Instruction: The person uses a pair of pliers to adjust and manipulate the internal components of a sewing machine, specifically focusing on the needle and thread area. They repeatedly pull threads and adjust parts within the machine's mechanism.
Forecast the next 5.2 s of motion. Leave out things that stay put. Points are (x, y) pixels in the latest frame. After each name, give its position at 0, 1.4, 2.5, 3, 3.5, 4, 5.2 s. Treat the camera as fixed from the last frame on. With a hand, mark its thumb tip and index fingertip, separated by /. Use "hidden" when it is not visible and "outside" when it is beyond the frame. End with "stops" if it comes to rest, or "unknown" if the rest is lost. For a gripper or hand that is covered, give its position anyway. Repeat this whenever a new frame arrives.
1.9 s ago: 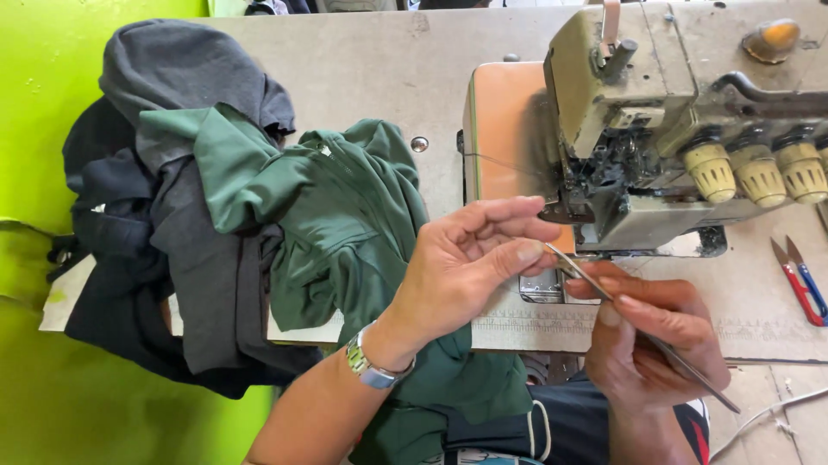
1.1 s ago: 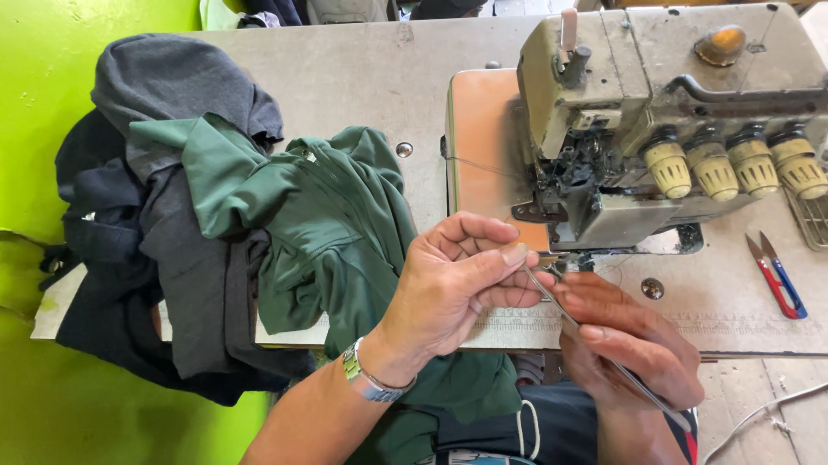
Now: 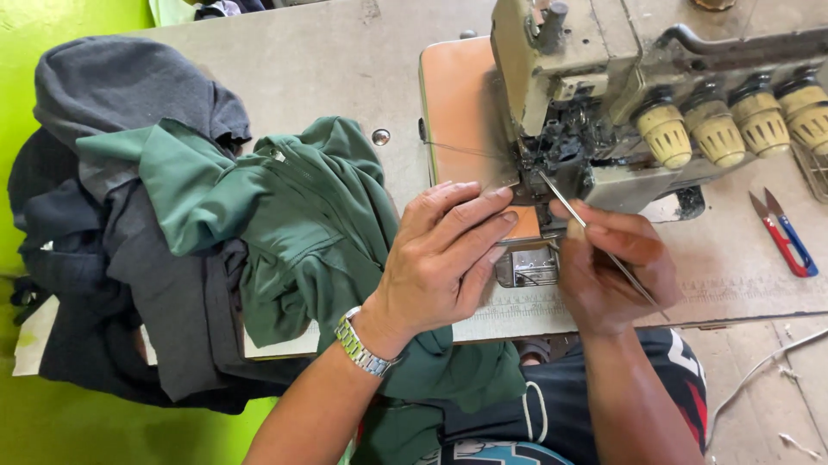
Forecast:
left hand: (493, 243)/(514, 219) (500, 250)/(517, 219) (510, 265)/(520, 229) (508, 263)/(521, 229) stops
right hand: (576, 222)/(595, 239) (580, 215)/(597, 229) (578, 211)/(597, 227) (576, 213)/(597, 225) stops

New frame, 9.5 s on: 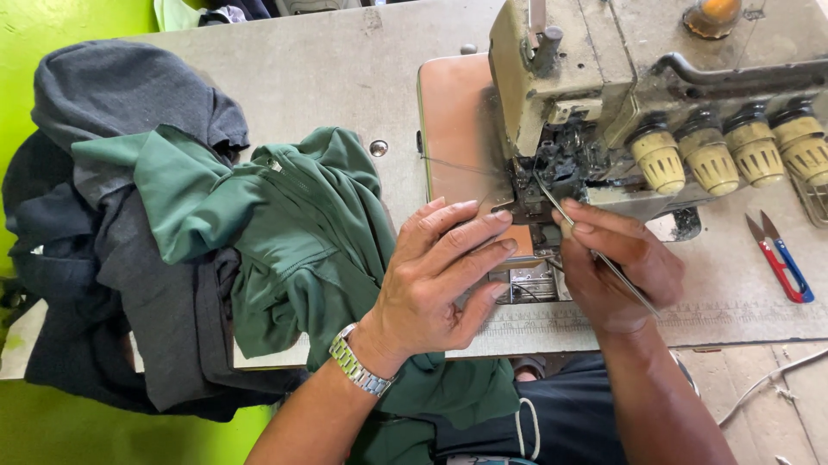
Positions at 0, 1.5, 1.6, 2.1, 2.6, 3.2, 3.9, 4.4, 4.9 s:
long metal tweezers: (593, 248) (440, 176) (437, 176) (434, 166) (442, 179) (453, 180) (433, 188) (383, 257) (253, 243)
thin dark sewing thread: hidden (472, 229) (472, 229) (472, 229) (472, 229) (472, 229) (486, 199) (492, 219) (425, 197)
left hand: (501, 281)/(513, 248) (464, 180)/(467, 160) (459, 174)/(466, 158) (430, 164)/(458, 133) (469, 164)/(460, 171) (480, 162)/(466, 174) (450, 182)/(451, 179) (398, 265)/(414, 248) (277, 235)/(289, 228)
right hand: (567, 227)/(580, 235) (560, 314)/(550, 308) (557, 313)/(547, 308) (556, 308)/(547, 304) stops

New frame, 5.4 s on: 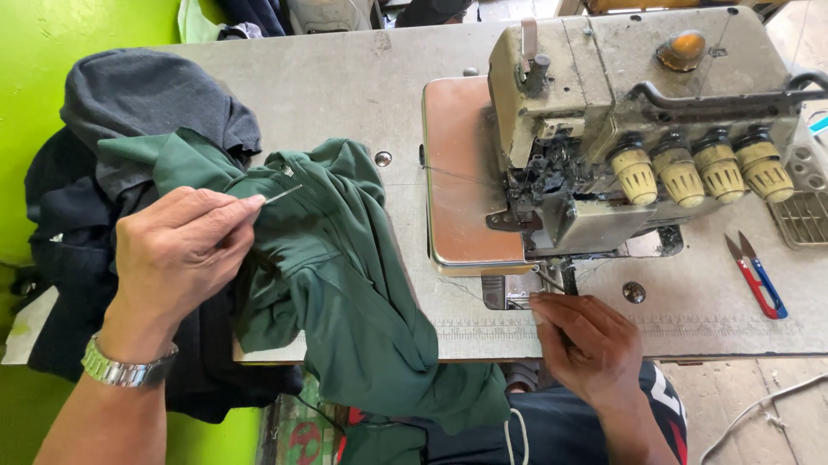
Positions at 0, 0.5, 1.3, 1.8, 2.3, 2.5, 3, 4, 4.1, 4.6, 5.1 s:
long metal tweezers: (235, 213) (297, 255) (597, 237) (580, 220) (598, 226) (589, 224) (577, 227) (582, 227) (586, 230) (582, 258) (585, 249)
thin dark sewing thread: (404, 185) hidden hidden (503, 180) (506, 177) (506, 176) (504, 177) (496, 181) (486, 180) (467, 165) (461, 175)
left hand: (242, 202)/(261, 201) (318, 255)/(324, 243) (497, 185)/(493, 155) (488, 168)/(473, 171) (491, 161)/(470, 173) (487, 161)/(471, 174) (490, 171)/(478, 169) (484, 171)/(469, 169) (469, 172)/(460, 168) (437, 151)/(425, 150) (424, 160)/(421, 162)
right hand: (543, 309)/(534, 305) (538, 313)/(533, 304) (600, 250)/(591, 225) (595, 234)/(578, 214) (597, 229)/(576, 226) (593, 235)/(574, 223) (583, 238)/(573, 223) (585, 232)/(571, 220) (588, 233)/(574, 218) (586, 269)/(574, 254) (588, 266)/(591, 242)

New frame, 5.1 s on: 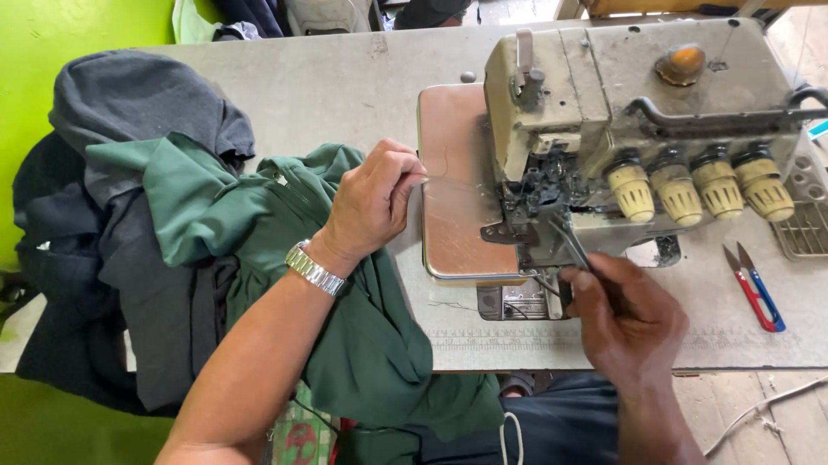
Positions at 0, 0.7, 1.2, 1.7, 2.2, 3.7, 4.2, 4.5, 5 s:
long metal tweezers: (581, 262) (567, 247) (578, 243) (572, 230) (581, 230) (580, 223) (573, 222) (574, 220) (580, 216)
thin dark sewing thread: (455, 185) (461, 187) (458, 188) (454, 190) (465, 199) hidden hidden hidden hidden
left hand: (417, 170)/(415, 171) (419, 181)/(419, 182) (414, 182)/(416, 185) (415, 191)/(413, 196) (445, 190)/(438, 185) (498, 206)/(487, 194) (460, 175)/(452, 180) (446, 201)/(454, 204) (467, 207)/(482, 216)
right hand: (584, 279)/(588, 255) (570, 257)/(562, 236) (578, 257)/(577, 235) (580, 244)/(574, 221) (590, 240)/(580, 219) (583, 234)/(577, 218) (582, 240)/(577, 220) (580, 231)/(573, 215) (597, 223)/(578, 216)

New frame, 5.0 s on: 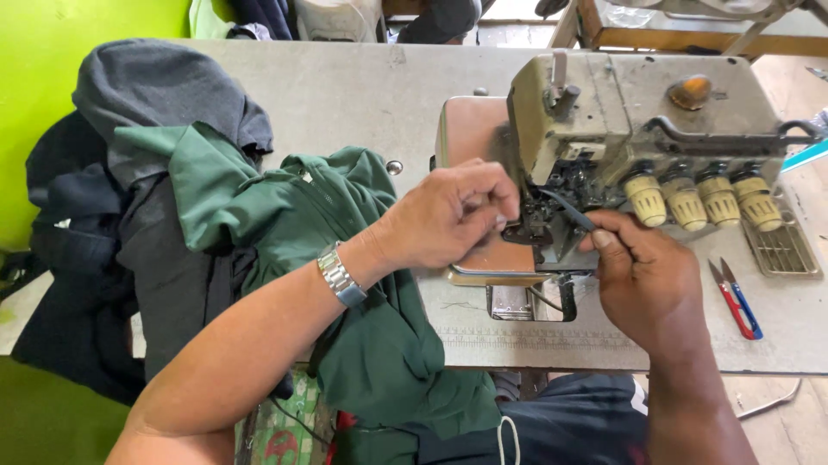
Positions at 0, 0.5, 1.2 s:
left hand: (489, 210)/(505, 217) (501, 196)/(503, 207) (490, 199)/(512, 211)

